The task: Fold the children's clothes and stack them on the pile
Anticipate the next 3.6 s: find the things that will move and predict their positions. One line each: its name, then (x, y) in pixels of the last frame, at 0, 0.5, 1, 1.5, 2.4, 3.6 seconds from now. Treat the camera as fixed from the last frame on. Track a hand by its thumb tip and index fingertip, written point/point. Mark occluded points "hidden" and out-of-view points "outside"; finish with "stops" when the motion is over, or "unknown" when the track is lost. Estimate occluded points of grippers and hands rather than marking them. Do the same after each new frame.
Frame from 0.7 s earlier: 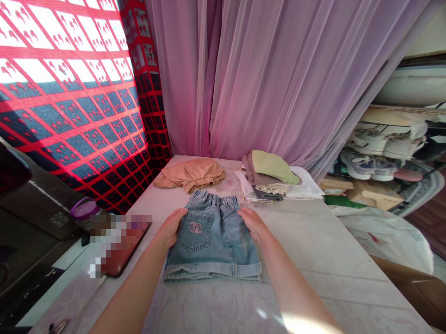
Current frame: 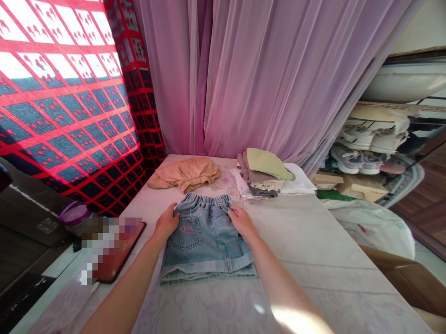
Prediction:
left hand: (177, 213)/(176, 204) (204, 251)/(204, 234) (172, 258)/(167, 255) (159, 263)/(162, 249) (224, 253)/(228, 242) (206, 260)/(211, 248)
right hand: (226, 211)/(226, 209) (235, 244)/(233, 239) (238, 244)/(238, 234) (237, 255)/(242, 235) (226, 207)/(228, 213) (219, 217)/(216, 210)

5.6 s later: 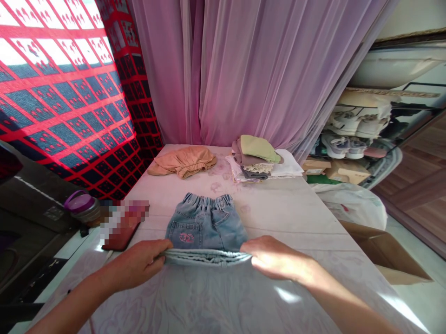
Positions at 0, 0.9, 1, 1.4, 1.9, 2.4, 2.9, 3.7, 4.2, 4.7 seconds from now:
light blue denim shorts: (207, 232) (209, 210) (206, 209) (209, 209) (212, 217) (212, 218) (207, 218) (215, 224) (222, 166) (253, 149)
left hand: (161, 256)/(165, 260) (181, 203)/(174, 194) (180, 210)/(170, 202) (182, 209)/(174, 199) (203, 211)/(202, 199) (211, 215)/(208, 203) (182, 206)/(177, 204) (194, 205)/(192, 205) (169, 204)/(175, 199) (165, 207)/(171, 199)

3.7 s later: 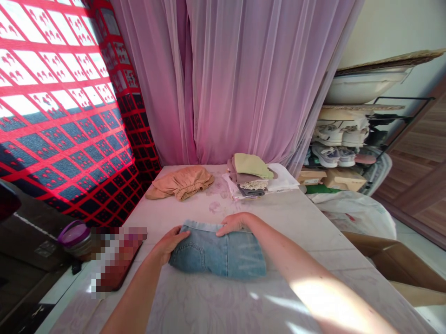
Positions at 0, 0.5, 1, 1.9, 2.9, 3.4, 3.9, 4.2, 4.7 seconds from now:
light blue denim shorts: (216, 250) (217, 189) (248, 167) (243, 166) (247, 164) stops
tan pleated skirt: (181, 183) (181, 183) (181, 183) (181, 183) (174, 184) (184, 207) (208, 222) (219, 255) (215, 251)
left hand: (193, 230)/(192, 230) (168, 230)/(174, 225) (164, 233)/(171, 224) (167, 233)/(170, 224) (164, 230)/(169, 222) (191, 234)/(185, 217) (175, 176)/(175, 171) (188, 183)/(186, 180) (184, 220)/(178, 222)
right hand: (216, 237)/(221, 237) (208, 175)/(209, 173) (251, 152)/(251, 160) (235, 169)/(239, 164) (200, 183)/(199, 186) (214, 212)/(213, 209) (253, 175)/(248, 176) (247, 178)/(246, 183) (222, 227)/(217, 216)

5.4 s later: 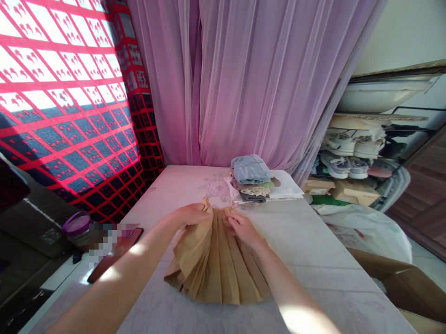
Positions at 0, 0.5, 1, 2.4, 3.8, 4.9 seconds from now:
tan pleated skirt: (216, 258) (241, 257) (225, 257) (210, 257) (194, 235) (187, 238)
right hand: (227, 218)/(222, 216) (252, 219)/(244, 225) (226, 231)/(217, 225) (226, 214)/(222, 207) (229, 248)/(226, 246) (216, 210)/(218, 215)

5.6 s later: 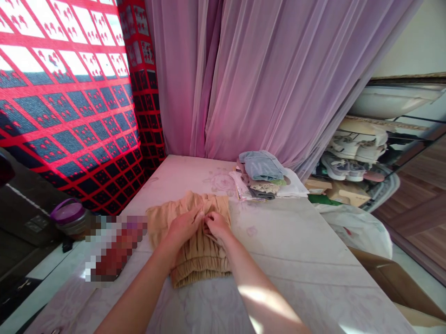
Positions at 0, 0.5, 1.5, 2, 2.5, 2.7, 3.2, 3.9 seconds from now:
tan pleated skirt: (193, 238) (196, 238) (192, 237) (192, 238) (199, 237) (204, 237) stops
left hand: (201, 213)/(202, 204) (201, 214)/(202, 203) (161, 219)/(158, 210) unknown
right hand: (203, 216)/(202, 220) (208, 239)/(206, 224) (197, 225)/(195, 215) (197, 228)/(195, 218) (196, 227)/(194, 217) (200, 227)/(196, 218) (211, 218)/(204, 214) (235, 241)/(218, 238)

